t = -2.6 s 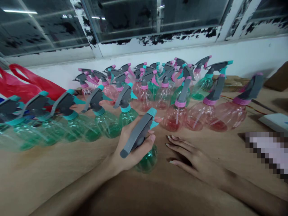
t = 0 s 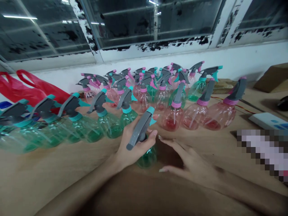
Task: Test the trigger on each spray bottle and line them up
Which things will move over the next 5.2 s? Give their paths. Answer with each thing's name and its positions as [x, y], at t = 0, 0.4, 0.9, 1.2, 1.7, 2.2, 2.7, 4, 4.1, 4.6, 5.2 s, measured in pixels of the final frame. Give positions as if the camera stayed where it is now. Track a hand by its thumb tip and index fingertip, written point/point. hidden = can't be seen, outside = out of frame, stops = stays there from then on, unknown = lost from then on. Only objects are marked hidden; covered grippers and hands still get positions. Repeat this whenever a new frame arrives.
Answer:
green spray bottle with grey and teal trigger: [145, 142] [147, 141] [152, 121] [152, 117] [152, 111] stops
pink spray bottle with grey and pink trigger: [175, 109] [175, 109] [175, 109] [175, 109] [175, 109] [175, 109] [181, 122] [145, 145] [144, 145] [142, 145] [143, 142]
left hand: [154, 131]/[152, 126] [164, 140]/[157, 115] [136, 159]/[137, 142] [144, 177]/[146, 152] [144, 176]/[147, 153] [144, 171]/[149, 155] [164, 147]/[163, 133] [152, 135]/[152, 129] [151, 135]/[153, 129] [151, 136]/[154, 130] [151, 135]/[151, 133]
right hand: [164, 168]/[160, 139] [138, 164]/[144, 137] [146, 133]/[156, 119] unknown

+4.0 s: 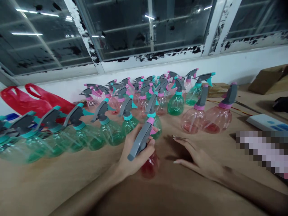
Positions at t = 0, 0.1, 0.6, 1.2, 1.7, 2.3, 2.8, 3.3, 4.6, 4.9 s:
right hand: [179, 161]/[174, 140] [178, 159]/[174, 139] [175, 160]/[169, 138] [175, 157]/[168, 141] stops

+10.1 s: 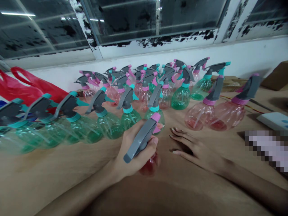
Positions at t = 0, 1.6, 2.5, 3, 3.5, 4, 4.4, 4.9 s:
pink spray bottle with grey and pink trigger: [146, 149] [146, 149] [146, 149] [169, 142] [191, 129] [180, 110] stops
left hand: [155, 139]/[159, 131] [155, 138]/[159, 138] [157, 137]/[157, 135] [181, 132]/[178, 122] [210, 138]/[193, 101] [180, 186]/[179, 156] [187, 186]/[185, 155] [182, 183]/[184, 155]
right hand: [177, 153]/[170, 137] [177, 153]/[170, 137] [177, 153]/[170, 136] [180, 174]/[173, 139] [186, 144]/[190, 126] [176, 119]/[183, 110] [206, 117]/[206, 113] [199, 110]/[205, 101]

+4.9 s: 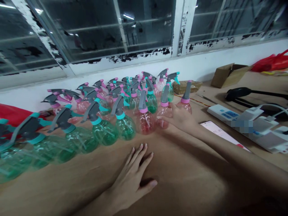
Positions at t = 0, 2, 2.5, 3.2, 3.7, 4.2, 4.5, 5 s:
pink spray bottle with grey and pink trigger: [164, 109] [110, 156] [109, 155] stops
left hand: [153, 181]/[153, 155] [118, 148]/[126, 136] unknown
right hand: [160, 114]/[166, 105] [148, 174]/[140, 153] [149, 172]/[142, 153] [149, 171]/[142, 153] [149, 171]/[143, 153] [149, 171]/[142, 153] stops

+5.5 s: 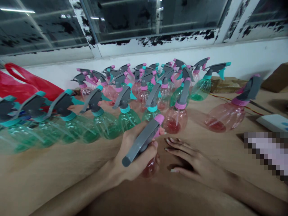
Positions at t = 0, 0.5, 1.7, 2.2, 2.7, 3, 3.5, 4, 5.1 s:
left hand: [154, 141]/[159, 142] [154, 139]/[161, 137] [153, 139]/[161, 138] [154, 139]/[160, 137] [155, 139]/[160, 138] [153, 143]/[159, 144] [154, 140]/[163, 137] [154, 139]/[161, 136] [154, 140]/[160, 137]

